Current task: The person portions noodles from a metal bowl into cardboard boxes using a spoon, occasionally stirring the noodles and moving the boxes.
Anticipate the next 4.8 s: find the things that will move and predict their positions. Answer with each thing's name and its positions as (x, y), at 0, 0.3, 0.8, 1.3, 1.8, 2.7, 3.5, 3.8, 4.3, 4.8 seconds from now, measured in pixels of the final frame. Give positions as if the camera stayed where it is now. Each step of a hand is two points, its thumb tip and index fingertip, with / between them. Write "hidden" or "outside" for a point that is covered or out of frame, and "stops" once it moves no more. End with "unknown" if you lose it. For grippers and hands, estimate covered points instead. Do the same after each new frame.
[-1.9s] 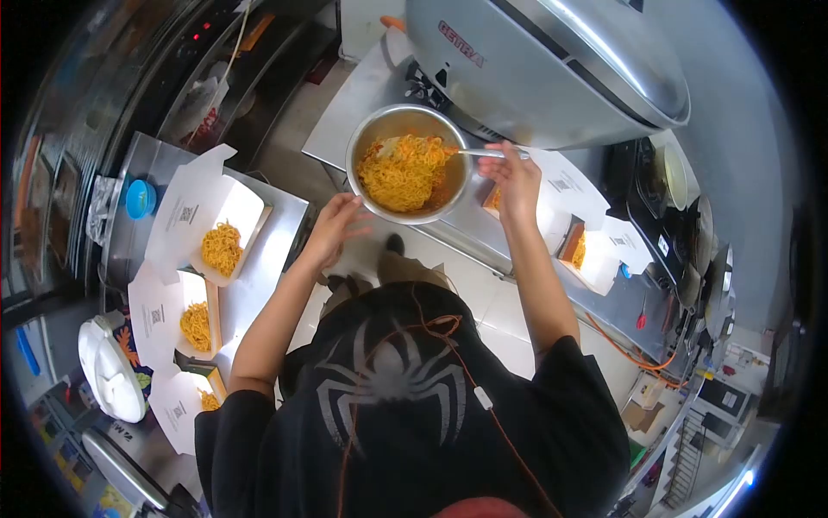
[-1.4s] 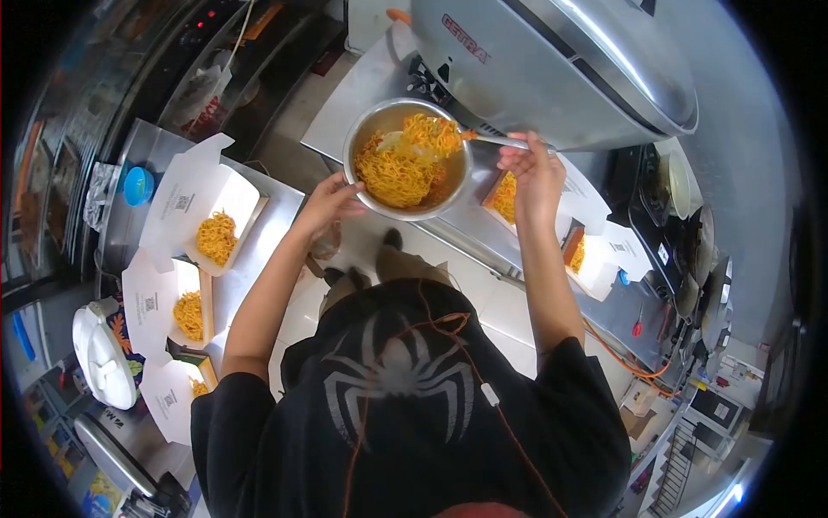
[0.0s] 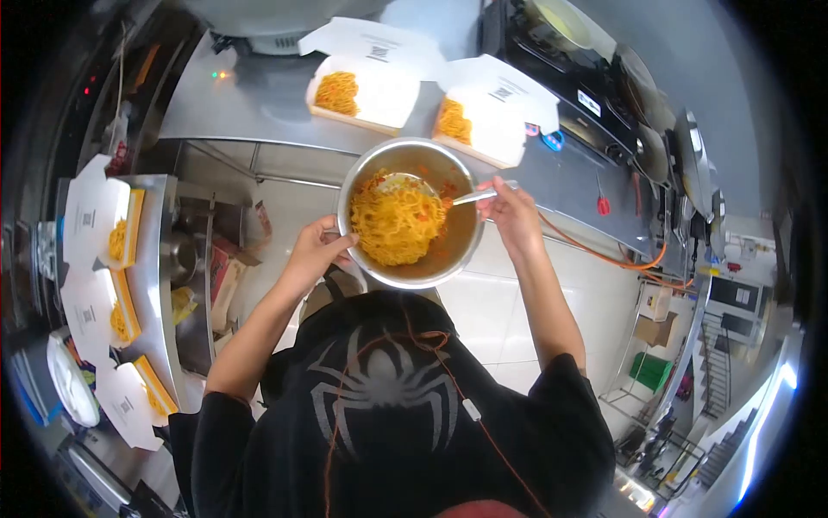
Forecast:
metal bowl of noodles: (411, 212) (482, 211) (498, 161) (464, 146) (434, 131) (380, 124) (350, 149) (344, 152) (329, 163) (306, 160)
metal spoon: (463, 199) (561, 193) (592, 119) (609, 51) outside (594, 60) (513, 102) (511, 106) (523, 107) (345, 125)
left hand: (356, 237)/(357, 229) (433, 226)/(430, 220) (462, 199)/(453, 195) (428, 195)/(423, 194) (397, 182)/(391, 182) (346, 186)/(346, 188) (326, 221)/(320, 212) (319, 223)/(314, 215) (303, 231)/(300, 224) (273, 219)/(272, 217)
right hand: (500, 178)/(481, 190) (596, 182)/(577, 186) (622, 103)/(603, 111) (644, 44)/(624, 47) outside (628, 58)/(610, 58) (531, 100)/(525, 100) (526, 119)/(523, 116) (555, 118)/(542, 115) (364, 123)/(354, 117)

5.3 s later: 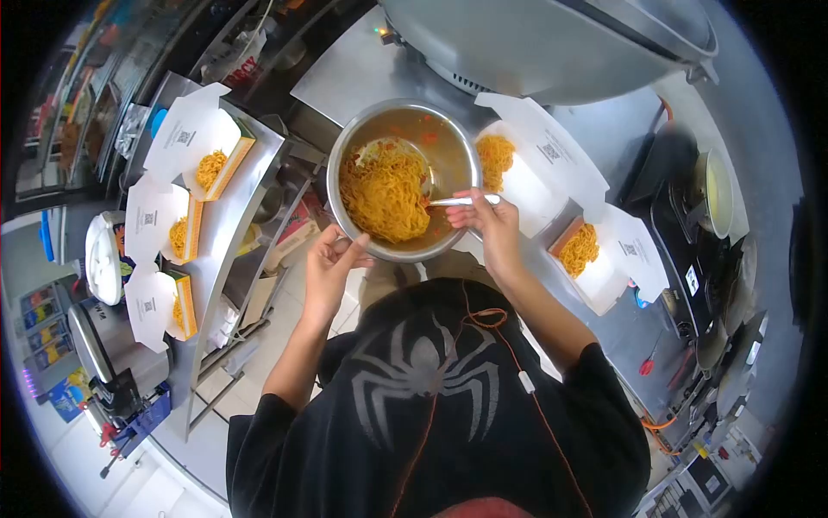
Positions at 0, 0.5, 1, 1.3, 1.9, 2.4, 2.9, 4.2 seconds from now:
metal bowl of noodles: (404, 180) (361, 162) (329, 180) (301, 189) (259, 177) (282, 161) (314, 143) (340, 129)
metal spoon: (446, 202) (409, 183) (386, 183) (382, 170) (330, 146) (348, 104) (424, 37) hidden
left hand: (364, 237)/(365, 227) (319, 210)/(323, 205) (295, 222)/(305, 213) (278, 226)/(288, 219) (242, 218)/(253, 208) (255, 201)/(264, 197) (280, 180)/(285, 181) (302, 163)/(302, 165)
right hand: (477, 190)/(458, 196) (443, 166)/(425, 176) (417, 161)/(404, 174) (406, 144)/(400, 155) (352, 120)/(346, 129) (382, 74)/(367, 89) (494, 4)/(457, 18) unknown

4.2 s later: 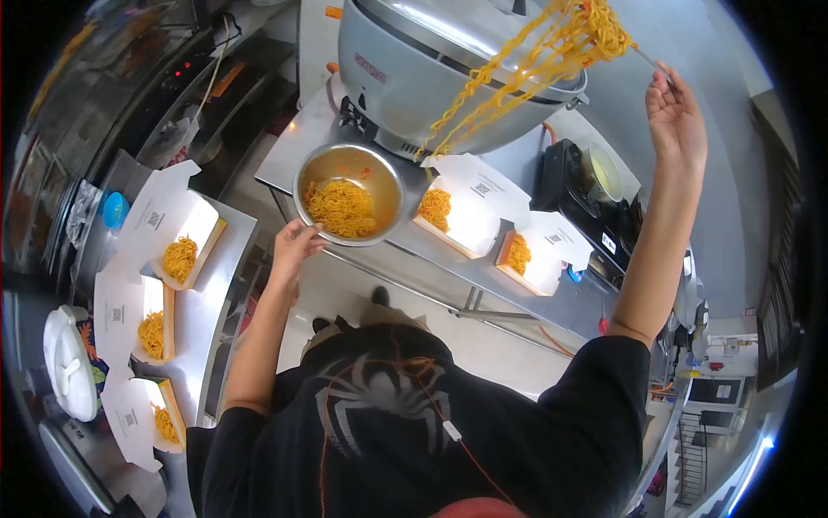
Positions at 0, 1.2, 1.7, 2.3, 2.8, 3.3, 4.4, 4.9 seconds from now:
metal bowl of noodles: (349, 193) (322, 204) (318, 204) (318, 199) (331, 196) (343, 192) (353, 193) (350, 199)
metal spoon: (643, 56) (462, 188) (461, 192) (456, 223) (468, 207) (463, 212) (469, 202) (436, 186)
left hand: (318, 226)/(316, 228) (291, 243)/(291, 240) (286, 244)/(286, 241) (282, 241)/(281, 236) (295, 239)/(295, 233) (318, 232)/(317, 230) (323, 230)/(322, 227) (322, 239)/(322, 239)
right hand: (674, 76)/(663, 67) (464, 188)/(466, 188) (471, 201)/(471, 195) (463, 231)/(461, 222) (474, 217)/(472, 209) (478, 222)/(474, 215) (481, 216)/(482, 224) (456, 201)/(455, 200)

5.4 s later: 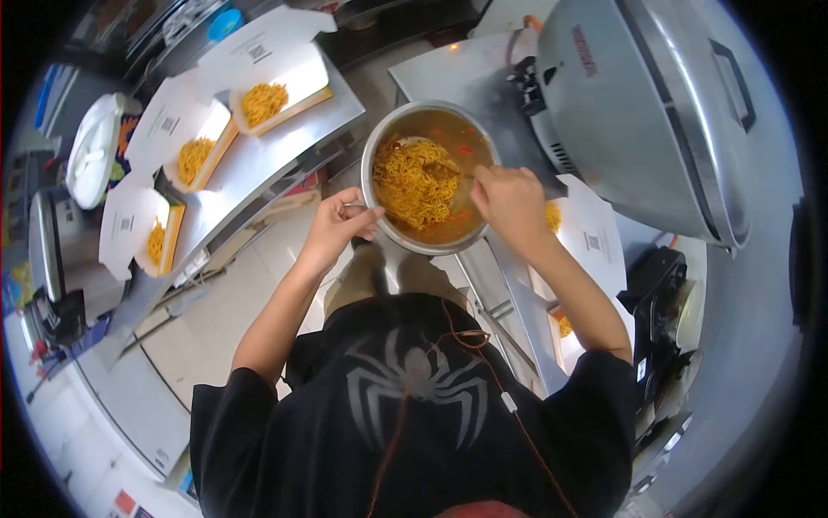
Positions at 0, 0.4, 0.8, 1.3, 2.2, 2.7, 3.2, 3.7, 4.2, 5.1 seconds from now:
metal bowl of noodles: (431, 177) (363, 193) (315, 205) (246, 195) (141, 296) (134, 295) (139, 289) (139, 285) (137, 280) (132, 288)
metal spoon: (459, 175) (393, 194) (353, 201) (293, 181) (130, 266) (83, 282) (45, 270) (30, 256) (137, 255) (122, 257)
left hand: (378, 213)/(379, 206) (328, 240)/(331, 231) (284, 250)/(287, 243) (229, 242)/(234, 239) (156, 336)/(158, 328) (148, 333)/(150, 327) (152, 325)/(154, 319) stops
right hand: (479, 189)/(485, 186) (393, 194)/(403, 192) (354, 198)/(367, 194) (290, 175)/(305, 169) (123, 258)/(131, 249) (76, 277)/(81, 271) (39, 270)/(43, 261) (23, 260)/(26, 243) (132, 250)/(134, 240) (113, 247)/(120, 239)

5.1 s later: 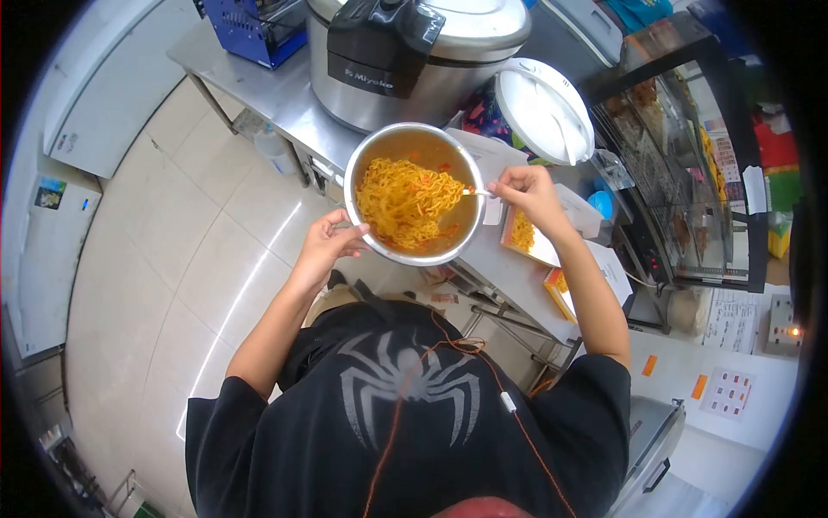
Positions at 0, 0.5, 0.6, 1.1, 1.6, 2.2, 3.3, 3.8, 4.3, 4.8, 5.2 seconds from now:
metal bowl of noodles: (414, 194) (409, 197) (409, 196) (418, 198) (422, 198) (377, 202) (380, 203) (379, 206) (386, 209) (425, 221) (438, 254)
metal spoon: (472, 192) (524, 158) (544, 145) (621, 125) (659, 122) (520, 179) (488, 212) (491, 200) (494, 201) (494, 215) (458, 293)
left hand: (364, 227)/(365, 221) (362, 228)/(363, 224) (361, 228)/(363, 225) (370, 229)/(371, 225) (376, 230)/(376, 224) (336, 241)/(334, 233) (341, 244)/(337, 234) (343, 251)/(337, 238) (353, 258)/(344, 245) (372, 266)/(369, 249) (377, 265)/(379, 259)
right hand: (493, 187)/(500, 198) (546, 155)/(555, 170) (565, 145)/(576, 163) (640, 126)/(638, 146) (674, 127)/(670, 148) (538, 181)/(540, 184) (500, 217)/(504, 216) (501, 208)/(505, 209) (505, 213)/(508, 213) (516, 234)/(519, 231) (471, 310)/(476, 309)

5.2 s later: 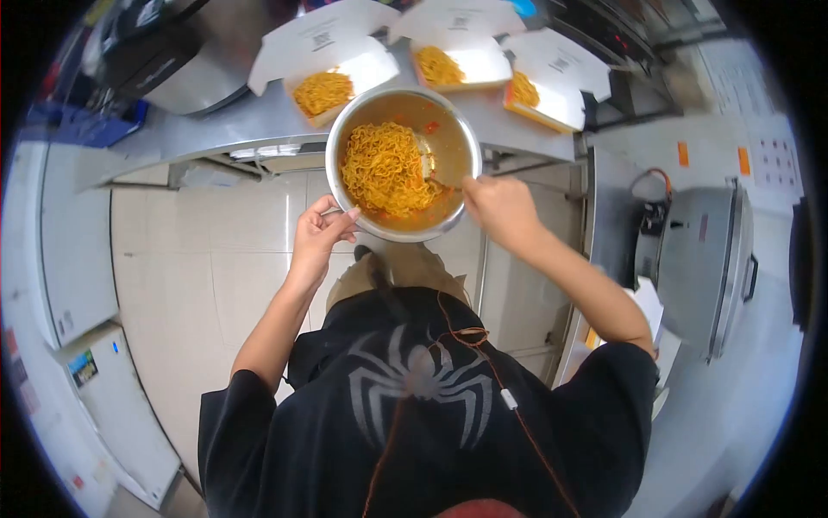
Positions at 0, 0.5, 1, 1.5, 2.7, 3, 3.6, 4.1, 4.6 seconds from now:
metal bowl of noodles: (404, 164) (426, 177) (489, 176) (524, 144) (537, 118) stops
metal spoon: (449, 188) (404, 218) (510, 203) (550, 158) (529, 144) (525, 146) (591, 132) (614, 120) (607, 93)
left hand: (355, 211)/(354, 206) (375, 217)/(370, 217) (433, 197)/(433, 193) (480, 159)/(480, 156) (502, 122)/(497, 122) (502, 120)/(495, 121) (487, 119)/(486, 120) stops
right hand: (471, 195)/(476, 191) (412, 227)/(417, 231) (523, 212)/(523, 215) (559, 163)/(562, 168) (534, 145)/(537, 153) (538, 149)/(538, 154) (605, 136)/(605, 143) (630, 126)/(632, 134) (627, 100)/(628, 106)

